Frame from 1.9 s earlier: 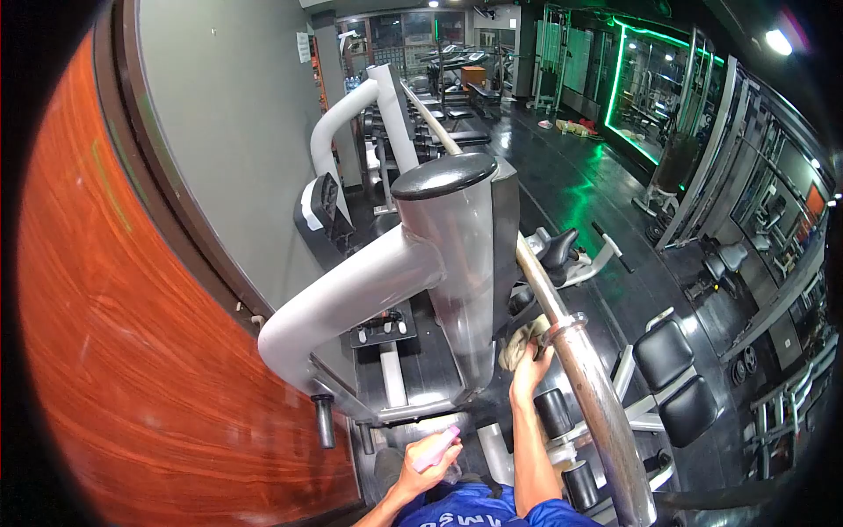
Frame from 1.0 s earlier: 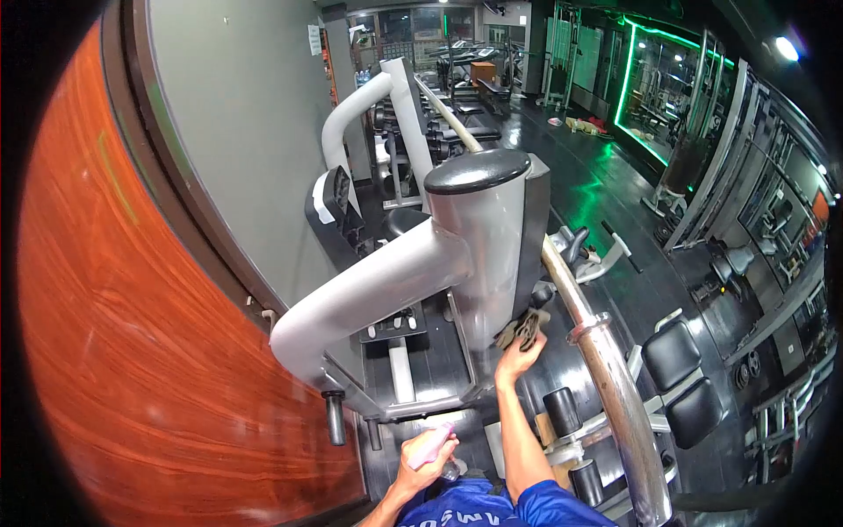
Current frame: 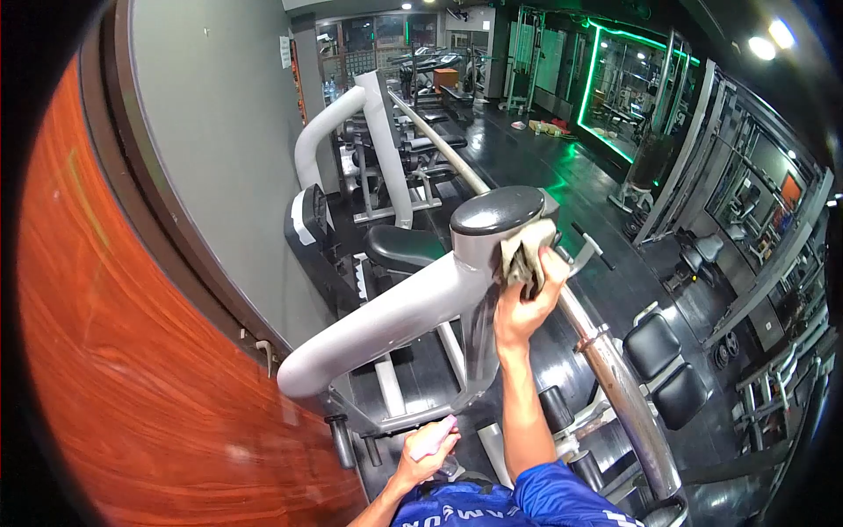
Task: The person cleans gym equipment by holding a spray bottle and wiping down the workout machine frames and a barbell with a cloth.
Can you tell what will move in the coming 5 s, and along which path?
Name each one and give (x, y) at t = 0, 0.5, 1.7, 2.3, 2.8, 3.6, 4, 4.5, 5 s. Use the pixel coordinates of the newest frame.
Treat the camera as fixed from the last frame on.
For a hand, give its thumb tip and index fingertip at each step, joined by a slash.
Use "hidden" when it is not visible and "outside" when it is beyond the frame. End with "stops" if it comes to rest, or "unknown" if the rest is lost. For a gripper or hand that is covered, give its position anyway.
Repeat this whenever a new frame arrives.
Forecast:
beige cleaning cloth: (526, 254) (477, 364) (500, 357) (491, 343) (492, 321) (450, 347) (459, 356) (462, 373) (585, 192)
clear spray bottle with pink nozzle: (435, 441) (434, 442) (490, 478) (451, 472) (413, 448) (388, 439) (395, 440) (393, 445) (398, 436)
left hand: (456, 439)/(455, 421) (454, 439)/(455, 426) (509, 476)/(513, 467) (472, 470)/(471, 457) (433, 446)/(434, 433) (408, 437)/(410, 422) (417, 438)/(419, 424) (414, 444)/(416, 430) (422, 436)/(424, 429)
right hand: (522, 276)/(539, 250) (479, 372)/(492, 357) (504, 362)/(512, 349) (492, 353)/(504, 335) (492, 332)/(513, 314) (463, 332)/(446, 325) (468, 350)/(460, 340) (478, 366)/(467, 357) (579, 209)/(602, 178)

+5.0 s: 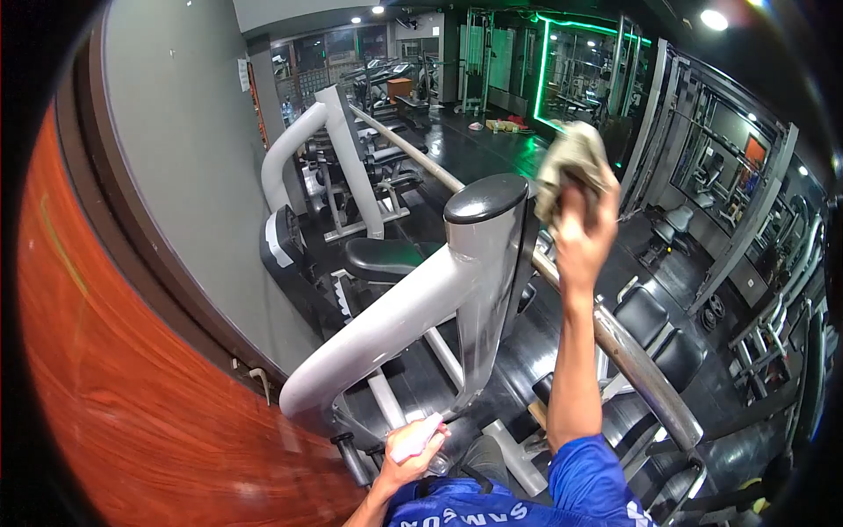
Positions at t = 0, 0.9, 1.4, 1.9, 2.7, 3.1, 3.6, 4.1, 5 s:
beige cleaning cloth: (570, 169) (493, 175) (500, 325) (526, 192) (525, 172) (538, 189) (520, 173) (493, 340) (512, 319)
clear spray bottle with pink nozzle: (418, 440) (421, 436) (420, 443) (433, 431) (429, 441) (424, 443) (433, 442) (437, 439) (430, 446)
left hand: (442, 436)/(443, 428) (443, 432)/(444, 422) (440, 440)/(441, 426) (454, 426)/(456, 416) (451, 438)/(451, 425) (447, 439)/(448, 426) (455, 439)/(456, 430) (457, 436)/(459, 426) (452, 443)/(453, 433)
right hand: (567, 185)/(583, 155) (520, 192)/(507, 156) (501, 336)/(516, 313) (535, 219)/(547, 185) (546, 183)/(531, 165) (552, 216)/(546, 205) (542, 190)/(531, 161) (498, 347)/(511, 324) (509, 324)/(527, 308)

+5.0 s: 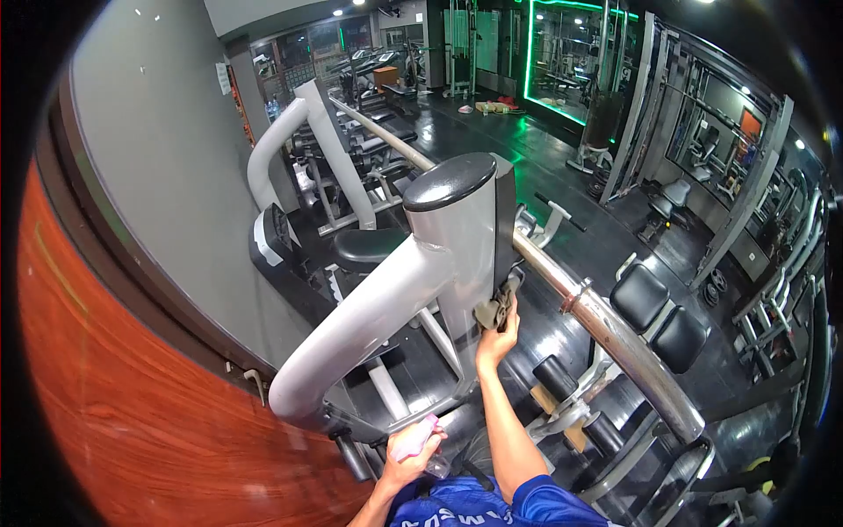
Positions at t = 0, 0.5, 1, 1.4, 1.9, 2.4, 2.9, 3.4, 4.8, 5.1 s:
beige cleaning cloth: (498, 306) (505, 316) (509, 300) (507, 312) (511, 288) (524, 309) (480, 358) (504, 316) (512, 302) (476, 362)
clear spray bottle with pink nozzle: (416, 441) (418, 447) (414, 451) (414, 449) (429, 448) (433, 443) (439, 441) (435, 442) (434, 435) (435, 434)
left hand: (438, 438)/(439, 427) (442, 445)/(442, 429) (436, 447)/(436, 435) (436, 446)/(435, 431) (451, 445)/(452, 435) (452, 441)/(453, 432) (458, 440)/(460, 429) (454, 439)/(456, 428) (454, 432)/(455, 422) (456, 431)/(456, 420)
right hand: (495, 311)/(513, 294) (503, 318)/(517, 313) (510, 308)/(526, 290) (508, 317)/(518, 300) (511, 298)/(511, 284) (526, 317)/(537, 302) (486, 359)/(493, 347) (503, 322)/(517, 304) (509, 317)/(524, 296) (479, 366)/(485, 359)

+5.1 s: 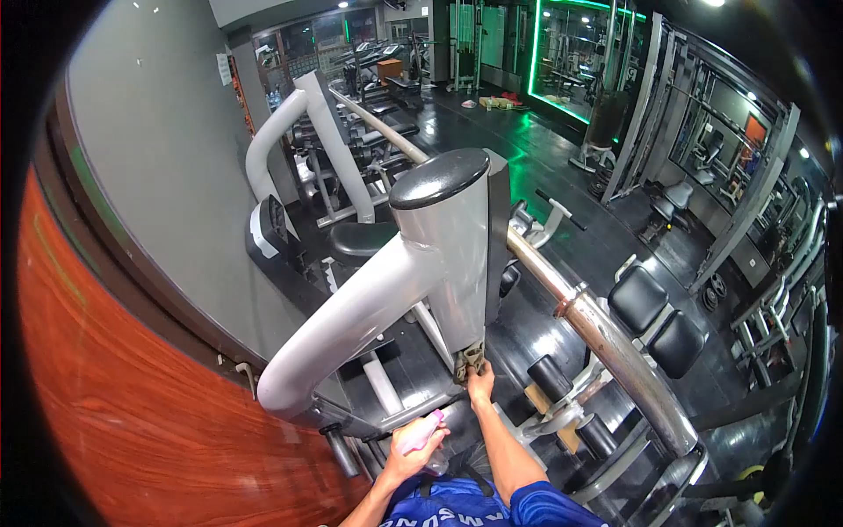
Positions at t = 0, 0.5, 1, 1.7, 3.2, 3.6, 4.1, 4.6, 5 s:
beige cleaning cloth: (469, 361) (466, 317) (472, 395) (523, 398) (472, 355) (468, 338) (489, 335) (475, 368) (477, 343)
clear spray bottle with pink nozzle: (421, 435) (420, 433) (420, 422) (447, 393) (439, 452) (454, 454) (446, 463) (445, 466) (439, 473)
left hand: (443, 432)/(443, 421) (442, 431)/(442, 417) (435, 416)/(435, 412) (457, 382)/(453, 387) (448, 446)/(445, 443) (464, 449)/(461, 446) (457, 458)/(454, 454) (455, 461)/(452, 457) (449, 468)/(446, 465)
right hand: (472, 365)/(478, 358) (460, 331)/(476, 310) (470, 400)/(474, 394) (523, 403)/(526, 392) (473, 353)/(479, 352) (466, 344)/(486, 331) (490, 333)/(497, 321) (471, 365)/(471, 361) (475, 345)/(486, 336)

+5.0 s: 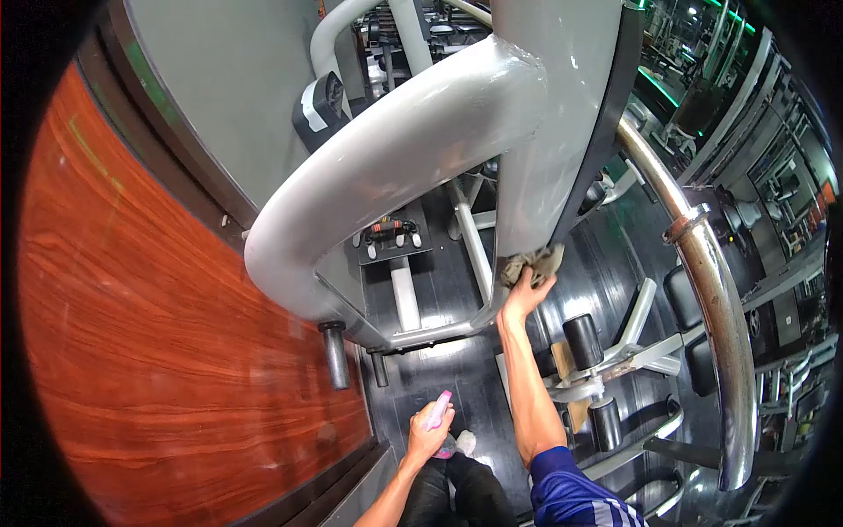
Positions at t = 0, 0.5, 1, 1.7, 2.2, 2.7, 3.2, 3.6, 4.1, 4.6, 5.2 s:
beige cleaning cloth: (532, 265) (490, 214) (482, 267) (559, 261) (540, 273) (518, 296) (517, 286) (549, 247) (575, 402) (588, 451) (643, 410)
clear spray bottle with pink nozzle: (439, 414) (445, 410) (428, 412) (445, 422) (447, 421) (432, 421) (425, 425) (442, 435) (464, 496) (469, 519) (571, 493)
left hand: (453, 411)/(450, 406) (459, 407)/(455, 402) (441, 406)/(438, 402) (458, 419)/(455, 412) (460, 417)/(457, 412) (445, 414)/(441, 409) (436, 419)/(433, 415) (461, 431)/(458, 422) (492, 494)/(492, 481) (498, 521)/(506, 501) (596, 487)/(605, 468)
right hand: (530, 266)/(545, 260) (490, 238)/(477, 214) (487, 289)/(487, 282) (555, 268)/(578, 260) (543, 273)/(545, 271) (517, 290)/(526, 286) (518, 282)/(526, 277) (558, 258)/(561, 241) (614, 396)/(583, 375) (610, 465)/(598, 431) (669, 415)/(655, 392)

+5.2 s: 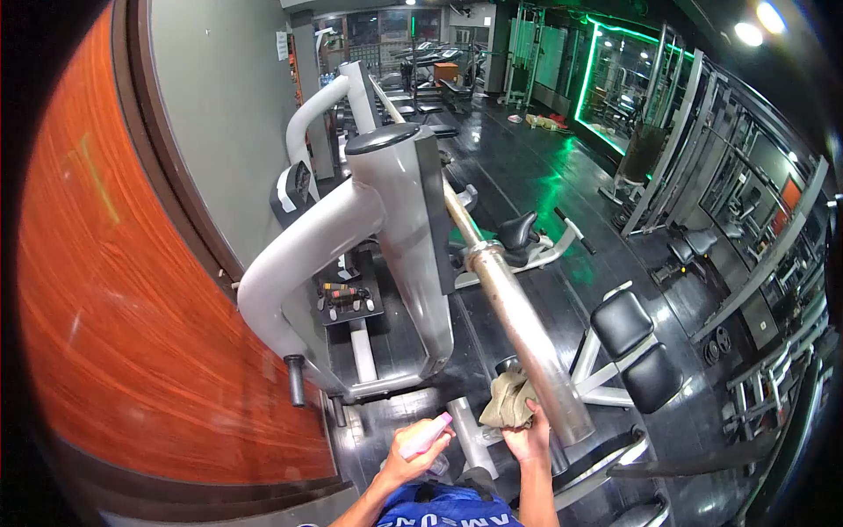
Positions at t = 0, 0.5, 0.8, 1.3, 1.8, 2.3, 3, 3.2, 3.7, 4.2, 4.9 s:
beige cleaning cloth: (508, 399) (565, 305) (546, 257) (501, 214) (486, 223) (489, 221) (503, 171) (492, 173) (470, 197) (470, 203) (479, 217)
clear spray bottle with pink nozzle: (425, 439) (482, 418) (483, 412) (493, 390) (494, 391) (501, 389) (472, 373) (513, 364) (545, 335) (593, 358) (618, 379)
left hand: (448, 439)/(449, 422) (502, 405)/(498, 394) (507, 395)/(498, 386) (536, 385)/(506, 356) (534, 388)/(501, 354) (536, 385)/(504, 352) (495, 352)/(488, 353) (497, 343)/(492, 346) (534, 319)/(532, 318) (578, 352)/(573, 355) (600, 375)/(598, 375)
right hand: (532, 401)/(521, 386) (589, 304)/(567, 295) (575, 254)/(549, 242) (530, 211)/(498, 199) (512, 216)/(484, 208) (512, 214)/(483, 203) (528, 170)/(501, 155) (516, 171)/(490, 159) (486, 186)/(464, 188) (484, 192)/(462, 196) (495, 206)/(470, 208)

